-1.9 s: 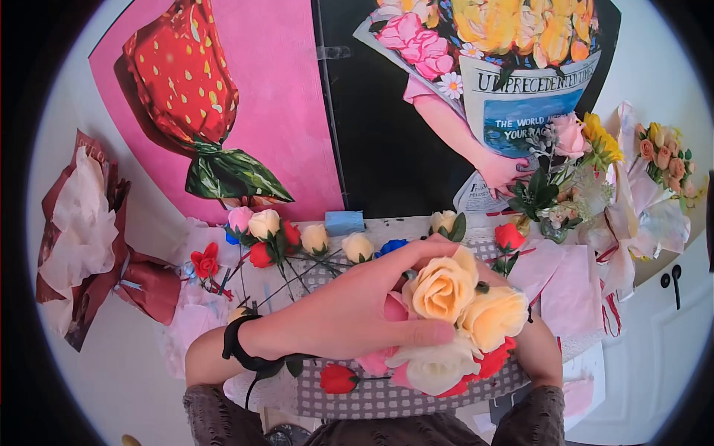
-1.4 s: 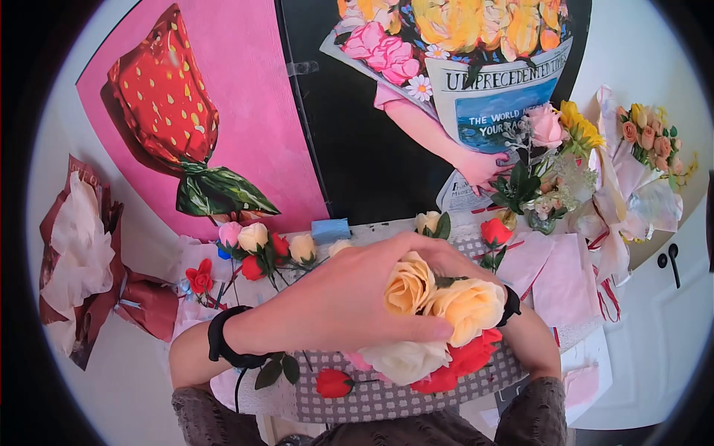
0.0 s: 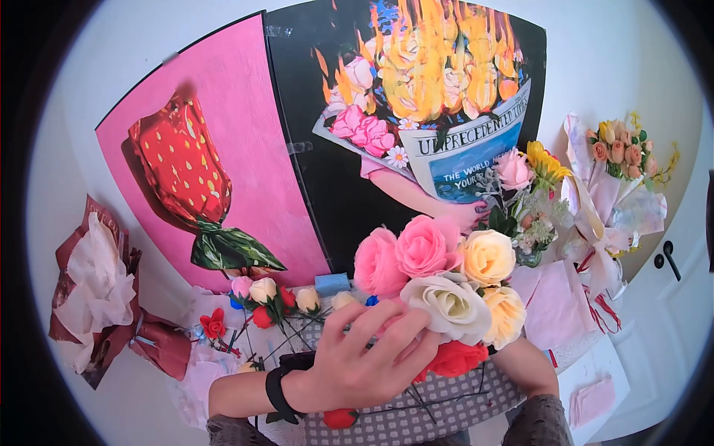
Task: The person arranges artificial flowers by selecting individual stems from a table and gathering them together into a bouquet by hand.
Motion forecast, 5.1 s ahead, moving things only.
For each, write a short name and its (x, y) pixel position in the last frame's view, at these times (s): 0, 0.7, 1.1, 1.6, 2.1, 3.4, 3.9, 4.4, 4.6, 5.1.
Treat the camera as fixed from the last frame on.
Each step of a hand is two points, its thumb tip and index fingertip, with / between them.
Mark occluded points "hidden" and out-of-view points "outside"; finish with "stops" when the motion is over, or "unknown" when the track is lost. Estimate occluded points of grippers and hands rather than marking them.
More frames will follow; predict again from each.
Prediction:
bouquet of pink, cream, white and red roses: (442, 292) (438, 290) (445, 296) (446, 319) (449, 324) (500, 309) (509, 369) (494, 378) (500, 361) (529, 360)
left hand: (409, 344)/(428, 336) (405, 329)/(425, 323) (421, 345)/(418, 284) (428, 352)/(417, 260) (428, 339)/(437, 269) (352, 191)/(399, 206) (478, 369)/(497, 306) (424, 375)/(433, 319) (358, 408)/(355, 345) outside/(316, 422)
right hand: (394, 310)/(383, 278) (392, 305)/(386, 284) (416, 302)/(412, 285) (411, 291)/(411, 280) (419, 300)/(432, 294) (449, 298)/(458, 287) (469, 349)/(478, 338) (447, 343)/(451, 330) (464, 362)/(466, 350) (518, 343)/(521, 333)

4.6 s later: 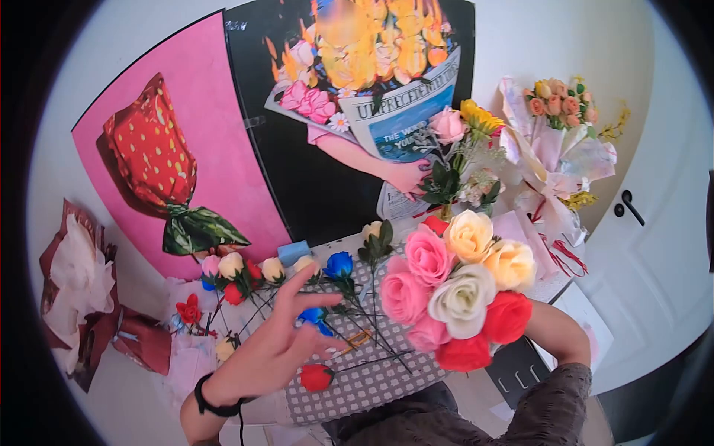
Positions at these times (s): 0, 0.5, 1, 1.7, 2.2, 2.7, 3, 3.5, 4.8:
bouquet of pink, cream, white and red roses: (455, 290) (488, 293) (507, 259) (505, 193) (444, 193) (409, 201) (411, 195) (441, 181) (410, 191)
red rose with long stem: (317, 377) (317, 377) (317, 377) (317, 377) (317, 377) (317, 377) (319, 370) (278, 247) (278, 247)
cream rose with long stem: (306, 265) (306, 265) (306, 265) (285, 255) (288, 265) stops
left hand: (318, 332)/(309, 271) (312, 412)/(291, 377) (319, 326)/(318, 318) (321, 282)/(325, 279) (250, 333)/(247, 321) (266, 326)/(266, 303) (305, 378)/(306, 359) (221, 274)/(222, 257) (274, 288)/(284, 282)
right hand: (420, 294)/(420, 282) (473, 276)/(474, 268) (477, 257)/(480, 254) (480, 241)/(483, 243) (433, 246)/(447, 249) (402, 258)/(415, 262) (405, 250)/(421, 254) (436, 231)/(445, 237) (397, 250)/(411, 252)

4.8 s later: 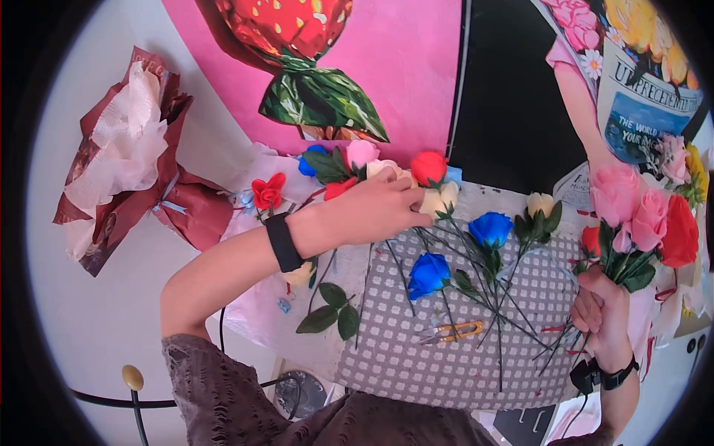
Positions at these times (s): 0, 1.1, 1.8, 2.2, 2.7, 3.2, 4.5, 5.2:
bouquet of pink, cream, white and red roses: (640, 221) (608, 264) (613, 265) (583, 309) (566, 348) (593, 307) (584, 342) (569, 316)
left hand: (401, 223)/(419, 220) (528, 365)/(496, 342) (522, 362)/(504, 347) (592, 382)/(604, 267) (582, 421)/(606, 294) (528, 412)/(585, 439) (552, 379)/(584, 390) (565, 434)/outside
right hand: (585, 277)/(597, 292) (532, 291)/(526, 303) (545, 293)/(550, 345) (565, 290)/(550, 282) (583, 272)/(570, 254) (584, 275)/(574, 251) (552, 275)/(545, 256) (545, 283)/(539, 265)

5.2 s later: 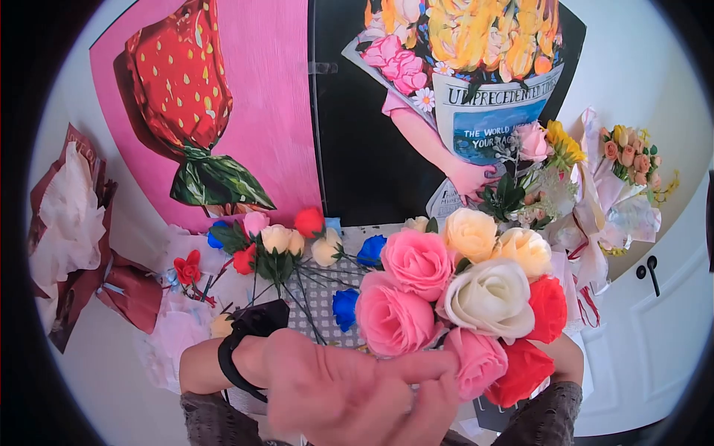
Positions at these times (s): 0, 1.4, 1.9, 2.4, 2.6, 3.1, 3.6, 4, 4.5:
bouquet of pink, cream, white and red roses: (463, 303) (457, 339) (457, 341) (461, 349) (474, 334) (545, 306) (513, 333) (492, 325) (484, 304)
left hand: (435, 370)/(441, 382) (441, 403)/(472, 400) (445, 372)/(456, 253) (436, 384)/(467, 282) (413, 309)/(423, 209) (386, 293)/(395, 240) (562, 336)/(566, 291) (534, 323)/(538, 279) (544, 271)/(534, 244)
right hand: (428, 285)/(419, 273) (436, 285)/(428, 272) (426, 292)/(424, 278) (446, 296)/(451, 289) (473, 257)/(487, 267) (545, 225)/(552, 238) (552, 255)/(551, 280) (547, 288)/(545, 311) (575, 311)/(570, 331)

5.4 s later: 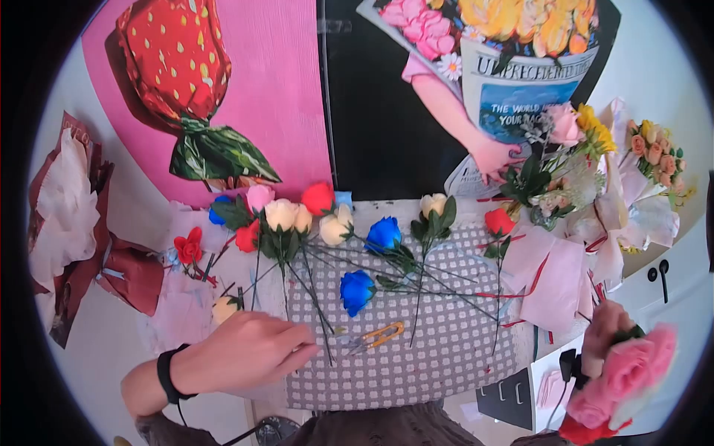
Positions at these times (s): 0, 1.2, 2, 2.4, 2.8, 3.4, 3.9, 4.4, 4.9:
bouquet of pink, cream, white and red roses: (619, 379) (602, 299) (590, 278) (550, 270) (533, 263) (528, 314) (529, 293) (514, 233) (517, 232)
blue rose with long stem: (356, 292) (356, 292) (384, 202) (470, 259) (488, 246) (423, 326) (411, 299) (441, 359) (474, 323)
left hand: (312, 354)/(301, 345) (425, 256)/(423, 240) (407, 247)/(424, 251) (487, 296)/(505, 282) (499, 319)/(519, 308) (426, 375)/(491, 368) (441, 343)/(478, 269) (436, 375)/(494, 349) (476, 329)/(508, 284)
right hand: (610, 309)/(603, 328) (562, 307)/(562, 326) (538, 303)/(547, 320) (502, 304)/(496, 289) (476, 299)/(473, 300) (486, 278)/(485, 270) (483, 284)/(483, 272) (477, 281)/(479, 267) (477, 281)/(480, 263)

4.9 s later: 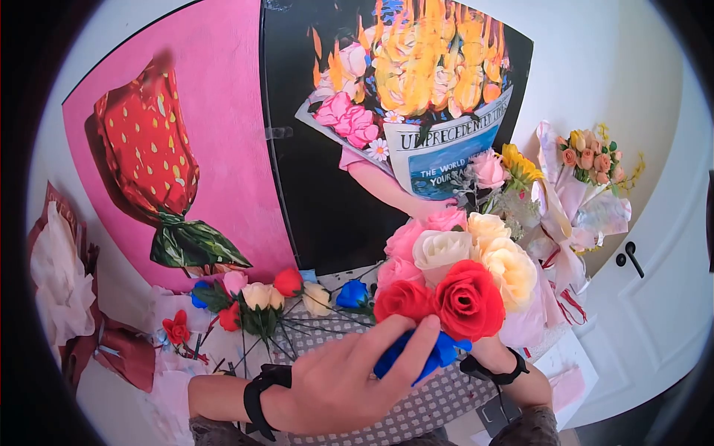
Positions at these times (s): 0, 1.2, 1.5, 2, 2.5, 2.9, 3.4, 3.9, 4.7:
bouquet of pink, cream, white and red roses: (455, 277) hidden hidden (482, 257) (493, 247) (501, 268) (504, 288) (488, 294) (491, 296)
blue rose with long stem: (422, 355) (424, 348) (421, 358) (370, 394) (344, 408) (273, 367) (289, 395) stops
left hand: (418, 358)/(425, 323) (426, 357)/(407, 309) (407, 364)/(417, 336) (357, 415)/(364, 390) (348, 423)/(353, 394) (284, 391)/(273, 356) (402, 417)/(399, 395) (395, 426)/(404, 409) (374, 415)/(372, 406)

